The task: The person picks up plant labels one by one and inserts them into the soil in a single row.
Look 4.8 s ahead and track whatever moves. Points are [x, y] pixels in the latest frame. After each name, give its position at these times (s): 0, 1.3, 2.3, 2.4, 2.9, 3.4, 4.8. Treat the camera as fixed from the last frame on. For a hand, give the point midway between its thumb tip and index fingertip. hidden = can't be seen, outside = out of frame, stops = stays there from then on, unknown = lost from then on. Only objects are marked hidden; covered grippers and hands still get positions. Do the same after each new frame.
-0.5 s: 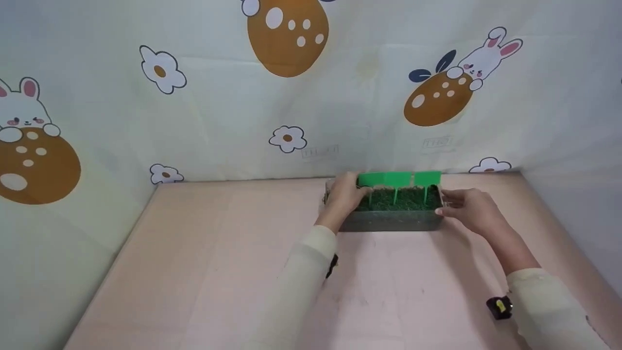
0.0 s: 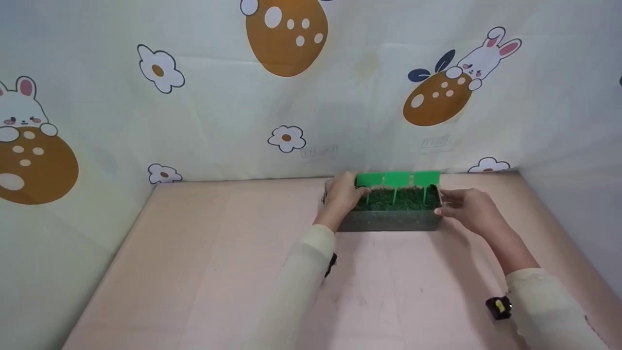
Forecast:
green T-shaped plant label: hidden hidden [309, 257] [309, 257] [308, 258] [312, 259] [290, 178]
left hand: [366, 186] [364, 194] [343, 181] [337, 183] [309, 249] [302, 277] [288, 197]

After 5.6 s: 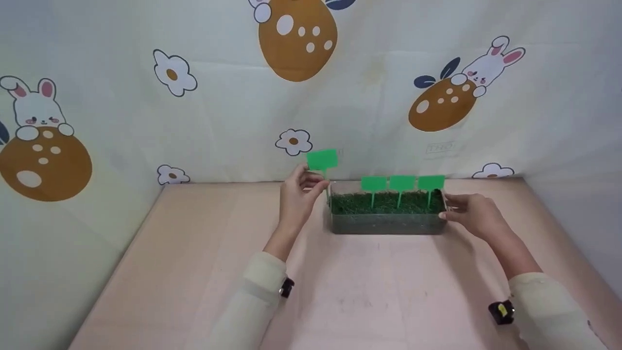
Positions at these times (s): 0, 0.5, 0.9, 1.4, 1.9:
green T-shaped plant label: [323, 163] [338, 168] [340, 174] [344, 185] [346, 188]
left hand: [320, 178] [339, 180] [340, 183] [342, 192] [343, 197]

